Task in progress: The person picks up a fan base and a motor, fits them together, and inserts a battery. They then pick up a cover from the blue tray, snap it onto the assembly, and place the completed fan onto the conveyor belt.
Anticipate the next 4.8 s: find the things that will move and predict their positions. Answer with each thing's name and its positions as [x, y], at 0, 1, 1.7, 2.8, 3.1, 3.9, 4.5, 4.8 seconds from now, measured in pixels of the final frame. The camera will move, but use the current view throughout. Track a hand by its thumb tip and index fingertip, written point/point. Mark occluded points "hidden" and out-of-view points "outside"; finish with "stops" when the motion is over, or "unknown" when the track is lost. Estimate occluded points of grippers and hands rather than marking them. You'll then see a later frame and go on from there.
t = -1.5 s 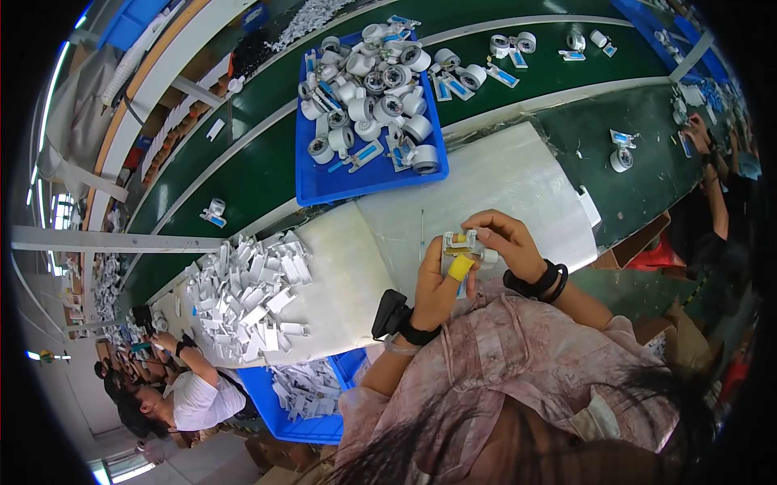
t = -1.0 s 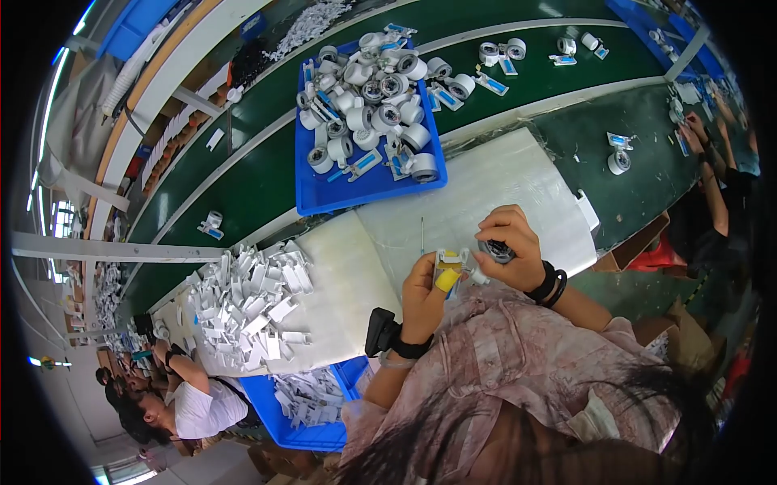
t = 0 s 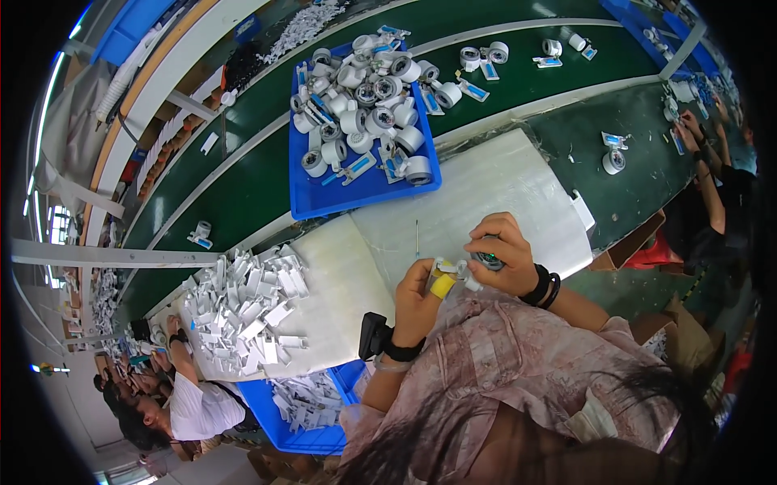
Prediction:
white mini fan assembly with blue battery: [467, 266] [405, 215] [257, 193] [215, 207] stops
white mini fan assembly with blue battery: [427, 78] [427, 78] [433, 90] [457, 217] [439, 241] [452, 254] [458, 256] [459, 255]
white mini fan assembly with blue battery: [453, 93] [453, 93] [449, 108] [450, 155] stops
left hand: [447, 275]/[444, 263] [400, 249]/[400, 241] [244, 213]/[238, 214] [449, 224]/[450, 206] [432, 234]/[439, 224] [454, 272]/[452, 237] [455, 281]/[454, 240] [459, 278]/[457, 240]
right hand: [471, 262]/[471, 249] [463, 227]/[457, 215] [438, 92]/[440, 86] [480, 211]/[474, 207] [475, 233]/[469, 223] [471, 260]/[469, 255] stops

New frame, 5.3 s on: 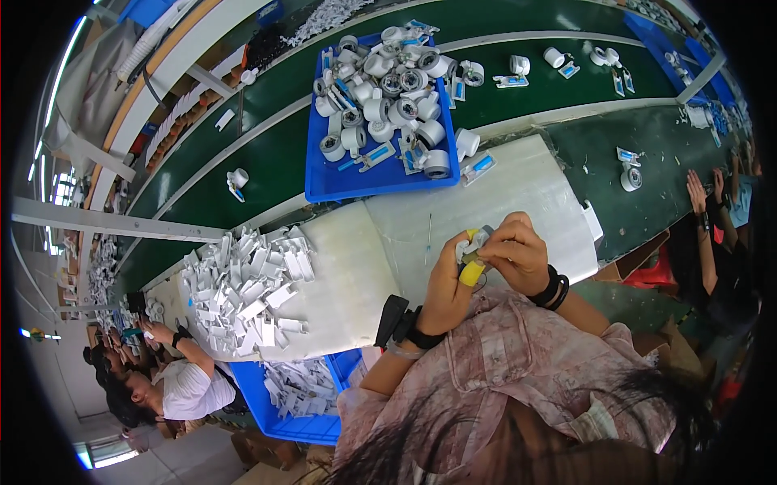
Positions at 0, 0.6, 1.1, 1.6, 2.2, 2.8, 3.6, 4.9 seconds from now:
white mini fan assembly with blue battery: [472, 249] [464, 244] [275, 155] [244, 173] stops
white mini fan assembly with blue battery: [471, 153] [471, 153] [472, 150] [480, 159] [461, 223] [479, 262] [463, 239] [470, 248]
left hand: [471, 266]/[468, 235] [458, 256]/[463, 238] [269, 200]/[276, 195] [282, 190]/[275, 185] [458, 235]/[463, 226] [459, 254]/[462, 247] [453, 250]/[456, 230] [467, 266]/[471, 241]
right hand: [484, 258]/[484, 250] [477, 256]/[475, 249] [489, 194]/[480, 171] [491, 202]/[491, 182] [475, 258]/[473, 235] [495, 263]/[490, 268] [484, 244]/[487, 240] [482, 256]/[481, 250]

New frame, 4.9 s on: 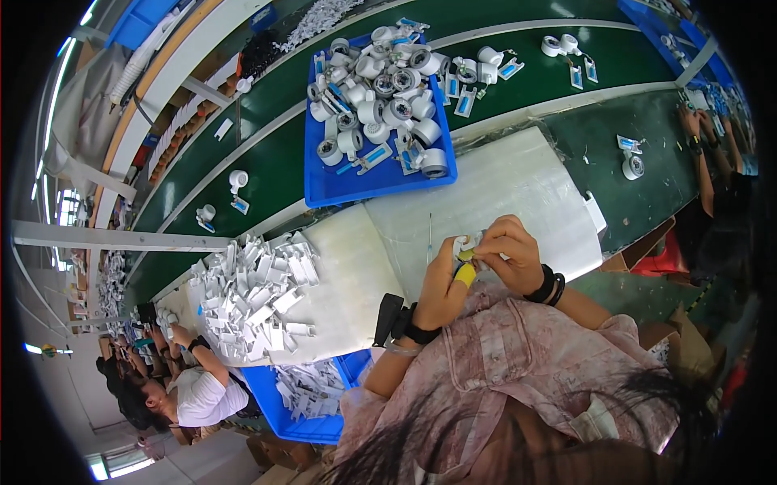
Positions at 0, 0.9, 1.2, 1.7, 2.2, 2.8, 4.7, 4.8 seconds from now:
white mini fan assembly with blue battery: [467, 249] [459, 246] [458, 244] [459, 244] [458, 239] [456, 244] [278, 213] [271, 209]
white mini fan assembly with blue battery: [482, 79] [482, 79] [482, 79] [482, 79] [482, 79] [482, 79] [469, 90] [464, 92]
left hand: [466, 266]/[469, 241] [467, 262]/[463, 247] [470, 266]/[471, 246] [480, 275]/[467, 244] [483, 276]/[468, 243] [484, 276]/[469, 244] [267, 211]/[276, 206] [257, 206]/[262, 200]
right hand: [481, 255]/[479, 250] [478, 259]/[476, 252] [481, 261]/[480, 256] [481, 274]/[480, 267] [482, 273]/[481, 266] [484, 273]/[481, 266] [479, 126]/[470, 112] [474, 115]/[463, 100]

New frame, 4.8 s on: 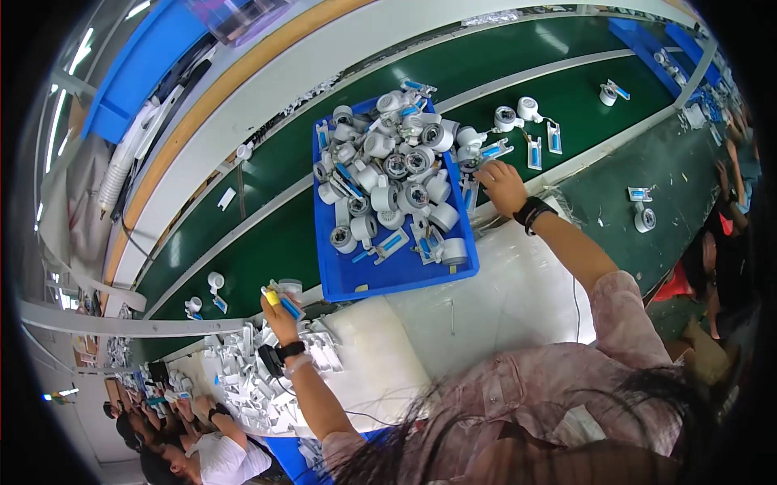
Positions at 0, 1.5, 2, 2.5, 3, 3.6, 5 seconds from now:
white mini fan assembly with blue battery: [287, 298] [266, 306] stops
white mini fan assembly with blue battery: [482, 173] [480, 364] [490, 379] [491, 376] [490, 371] [490, 364] [266, 274]
left hand: [272, 295]/[275, 288] [464, 342]/[473, 328] [487, 374]/[484, 346] [486, 373]/[484, 347] [488, 377]/[487, 349] [489, 369]/[487, 343] [325, 314]/[315, 306]
right hand: [488, 188]/[477, 175] [505, 340]/[506, 331] [505, 364]/[505, 364] [501, 367]/[501, 367] [501, 365]/[501, 365] [503, 363]/[501, 364] [470, 173]/[466, 167]

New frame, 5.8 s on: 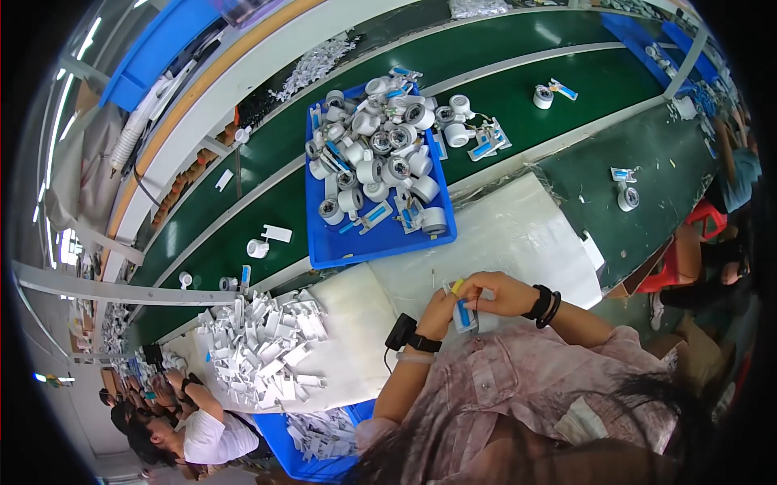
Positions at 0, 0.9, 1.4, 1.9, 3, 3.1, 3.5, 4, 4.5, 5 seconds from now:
white mini fan assembly with blue battery: [464, 310] [458, 335] [455, 316] [453, 321] [455, 324] [456, 323] [455, 322] [422, 305] [280, 255] [253, 270]
white mini fan assembly with blue battery: [465, 139] [465, 139] [465, 139] [465, 139] [465, 139] [465, 139] [465, 139] [465, 139] [465, 139] [473, 167]
left hand: [457, 284]/[465, 282] [455, 321]/[456, 303] [449, 310]/[454, 298] [459, 323]/[454, 296] [467, 322]/[465, 301] [467, 320]/[466, 300] [464, 317]/[467, 305] [398, 301]/[406, 292] [272, 264]/[261, 263] [369, 280]/[368, 263]
right hand: [472, 305]/[464, 293] [477, 335]/[473, 325] [480, 303]/[479, 296] [478, 313]/[475, 307] [477, 316]/[477, 311] [478, 316]/[477, 312] [476, 317]/[476, 313] [472, 285]/[466, 274] [491, 173]/[484, 154] [500, 189]/[501, 186]

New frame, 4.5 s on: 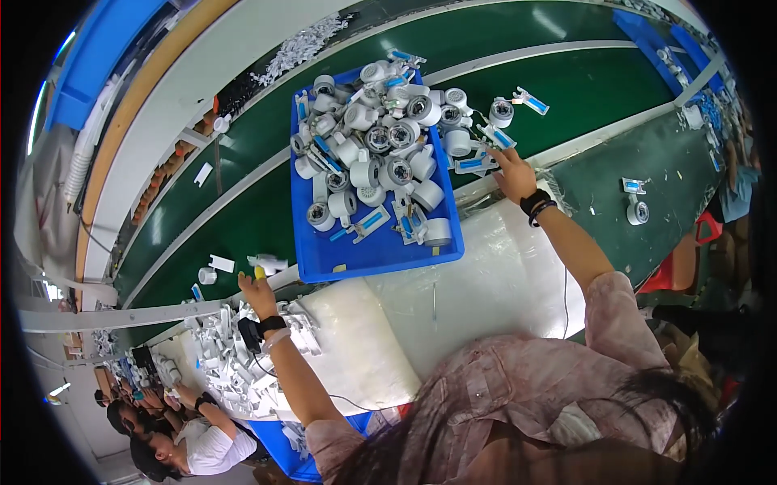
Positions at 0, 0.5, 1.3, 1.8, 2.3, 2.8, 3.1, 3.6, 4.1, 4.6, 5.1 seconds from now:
white mini fan assembly with blue battery: [267, 263] [239, 281] stops
white mini fan assembly with blue battery: [465, 150] [486, 175] [483, 348] [484, 378] [469, 363] [471, 368] [470, 371] [471, 374] [469, 372] [470, 364] [476, 369]
left hand: [259, 271]/[247, 268] [366, 294]/[365, 276] [479, 341]/[484, 310] [465, 354]/[469, 333] [460, 343]/[461, 321] [470, 355]/[467, 326] [470, 359]/[471, 332] [479, 358]/[471, 331] [473, 349]/[472, 329] [469, 346]/[468, 331] [477, 354]/[480, 335]
right hand: [500, 176]/[493, 155] [509, 196]/[510, 192] [491, 320]/[472, 321] [495, 359]/[486, 362] [490, 335]/[489, 333] [486, 347]/[486, 348] [485, 348]/[485, 348] [485, 350]/[486, 348] [485, 349]/[484, 348] [481, 348]/[479, 345] [486, 354]/[485, 351]

